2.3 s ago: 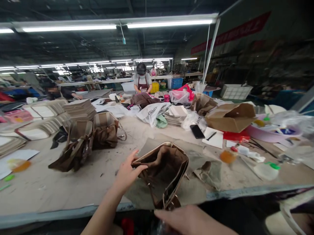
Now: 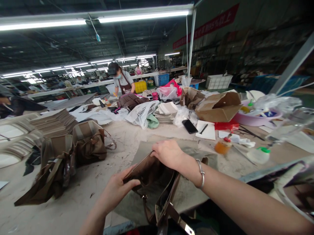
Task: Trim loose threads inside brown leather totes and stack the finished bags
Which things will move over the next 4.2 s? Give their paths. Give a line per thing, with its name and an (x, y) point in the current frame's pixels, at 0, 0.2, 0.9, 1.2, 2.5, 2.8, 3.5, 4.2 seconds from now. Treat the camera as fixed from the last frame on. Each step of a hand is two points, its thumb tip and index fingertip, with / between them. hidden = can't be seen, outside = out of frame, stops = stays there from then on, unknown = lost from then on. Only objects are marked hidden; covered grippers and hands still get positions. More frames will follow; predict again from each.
brown leather tote bag: (156, 184) (157, 181) (159, 181) (161, 180) (163, 179) (163, 181) (161, 181) (161, 185)
left hand: (140, 179)/(142, 166) (138, 169)/(139, 165) (151, 154)/(150, 161) (151, 154)/(149, 161) (163, 146)/(160, 150) (163, 145)/(160, 151) (165, 146)/(162, 150) (140, 175)/(136, 161)
right hand: (153, 153)/(157, 153) (154, 151)/(157, 152) (160, 154)/(156, 144) (163, 147)/(165, 146) (196, 184)/(192, 168) (184, 231)/(177, 202) outside/(159, 234) (199, 174)/(190, 168)

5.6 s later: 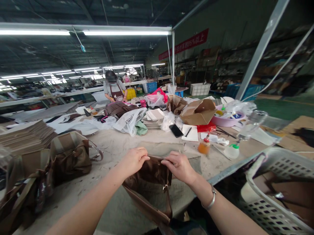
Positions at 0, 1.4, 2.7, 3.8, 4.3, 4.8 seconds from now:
left hand: (149, 157)/(147, 160) (148, 156)/(145, 159) (143, 154)/(141, 158) (141, 165)/(139, 161) (140, 156)/(139, 160) (142, 155)/(139, 158)
right hand: (163, 160)/(166, 166) (154, 165)/(159, 163) (152, 161)/(159, 164) (158, 165)/(163, 170) (161, 161)/(165, 164) (154, 166)/(160, 161)

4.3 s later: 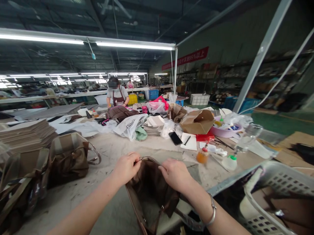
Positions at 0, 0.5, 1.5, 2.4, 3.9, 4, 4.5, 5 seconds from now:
brown leather tote bag: (151, 191) (153, 192) (153, 189) (154, 190) (157, 185) stops
right hand: (160, 167)/(163, 171) (153, 171)/(159, 167) (153, 159)/(156, 163) (157, 178)/(155, 155) (151, 160)/(155, 162) (151, 158)/(156, 162) (152, 157)/(155, 160) (147, 160)/(149, 160)

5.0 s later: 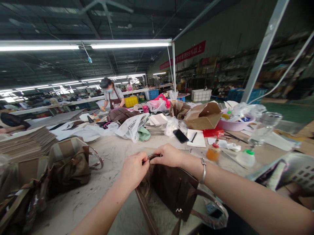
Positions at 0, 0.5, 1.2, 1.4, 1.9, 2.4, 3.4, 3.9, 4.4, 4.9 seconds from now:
brown leather tote bag: (166, 191) (164, 192) (160, 204) (154, 207) (162, 205) (164, 204) (160, 204) (161, 203) (162, 206) (162, 206)
left hand: (147, 161)/(146, 164) (153, 166)/(147, 150) (140, 177)/(141, 175) (137, 176)/(141, 168) (146, 168)/(145, 169) (146, 165)/(145, 168) (145, 168)/(141, 177) (146, 167)/(147, 163) (146, 167)/(146, 169) (147, 166)/(146, 165)
right hand: (153, 162)/(155, 161) (153, 156)/(155, 159) (158, 161)/(161, 166) (155, 161)/(160, 168) (156, 163)/(157, 166) (152, 167)/(150, 161) (153, 161)/(154, 163) stops

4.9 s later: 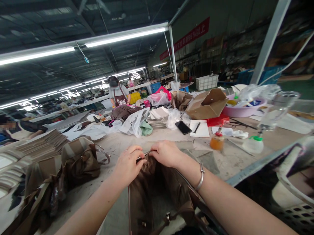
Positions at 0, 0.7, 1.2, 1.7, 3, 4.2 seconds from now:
brown leather tote bag: (159, 195) (157, 202) (158, 199) (157, 188) (155, 188) (158, 189)
left hand: (144, 159)/(144, 158) (142, 159)/(143, 161) (140, 160)/(142, 161) (143, 158)/(143, 158) (145, 161)/(142, 166) (143, 157)/(144, 158)

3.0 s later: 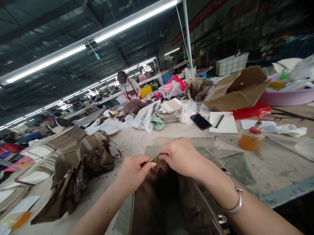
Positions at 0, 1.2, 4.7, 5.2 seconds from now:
brown leather tote bag: (165, 199) (169, 201) (143, 216) (168, 205)
left hand: (153, 163)/(150, 169) (151, 159)/(152, 159) unknown
right hand: (162, 155)/(163, 160) (162, 154)/(164, 158) outside outside

